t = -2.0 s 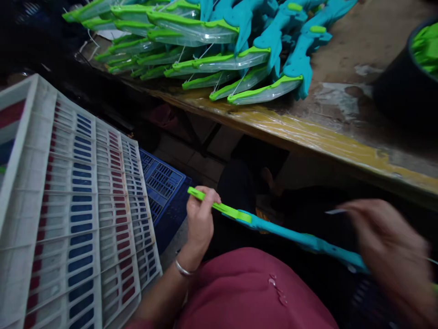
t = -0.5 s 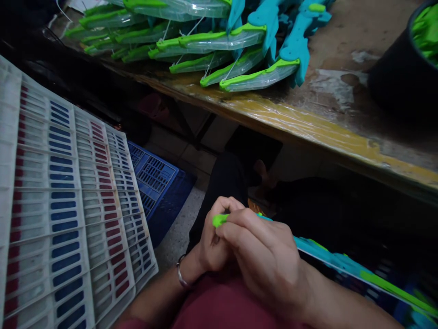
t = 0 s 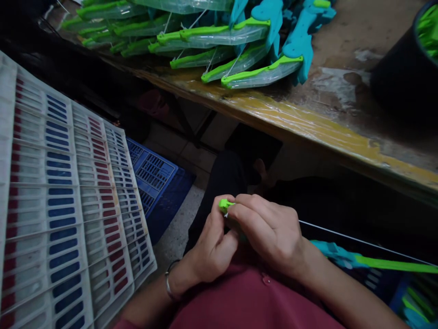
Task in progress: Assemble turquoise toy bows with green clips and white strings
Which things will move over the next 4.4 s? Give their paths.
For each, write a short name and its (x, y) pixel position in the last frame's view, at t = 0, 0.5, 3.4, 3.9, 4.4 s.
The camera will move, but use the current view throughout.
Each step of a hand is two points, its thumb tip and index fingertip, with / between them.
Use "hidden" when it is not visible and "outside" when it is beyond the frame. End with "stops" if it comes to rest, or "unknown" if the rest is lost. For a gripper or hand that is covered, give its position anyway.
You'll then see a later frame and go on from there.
turquoise toy bow with green tips: (311, 249) (314, 249) hidden hidden (359, 292)
white string: (339, 234) (334, 226) hidden hidden (426, 288)
left hand: (235, 228)/(237, 202) (233, 218)/(233, 198) unknown
right hand: (240, 219)/(230, 212) (251, 217)/(247, 223) unknown

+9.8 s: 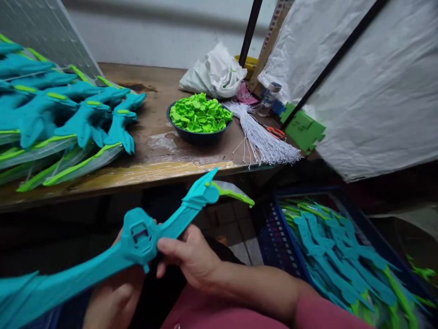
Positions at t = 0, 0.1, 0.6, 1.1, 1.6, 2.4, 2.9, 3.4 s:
turquoise toy bow with green tips: (140, 239) (136, 237) (159, 246) (160, 241) (150, 245) (146, 247) (143, 245) (143, 245)
small green clip: hidden hidden hidden hidden (141, 234) (139, 243) stops
right hand: (158, 241)/(157, 240) (151, 255)/(157, 260) (223, 119)/(223, 120) (220, 114)/(223, 113) (153, 241)/(140, 241) (149, 248)/(138, 250) (149, 250)/(135, 240) (150, 250)/(139, 241)

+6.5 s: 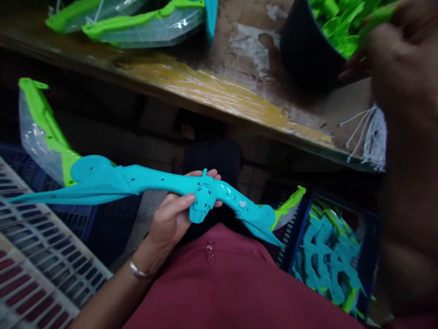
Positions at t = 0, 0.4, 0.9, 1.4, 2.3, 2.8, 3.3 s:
turquoise toy bow with green tips: (203, 193) (198, 195) (192, 196) (193, 193) (189, 193) (185, 199) (191, 214)
green plastic cover clip: (380, 18) (206, 217) (200, 209) (200, 204) (193, 203) (183, 209) (188, 230)
left hand: (195, 192)/(202, 172) (198, 198)/(203, 177) (204, 214)/(201, 178) (207, 207)/(201, 185) (203, 205)/(201, 186) (183, 199)/(181, 178) (184, 195)/(194, 192)
right hand: (369, 33)/(349, 30) (214, 213)/(202, 221) (202, 207)/(200, 204) (199, 209)/(201, 179) (192, 204)/(198, 182) (234, 166)/(238, 156) (348, 141)/(346, 145)

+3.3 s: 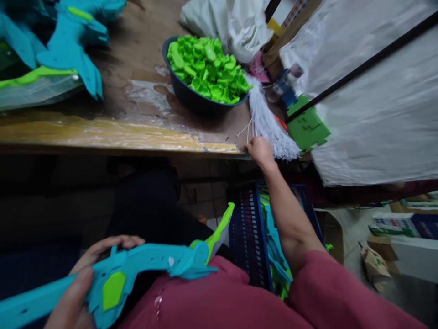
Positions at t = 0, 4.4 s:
turquoise toy bow with green tips: (116, 268) (114, 280)
white string: (248, 133) (177, 217)
right hand: (249, 144)/(249, 147) (101, 219)/(91, 231)

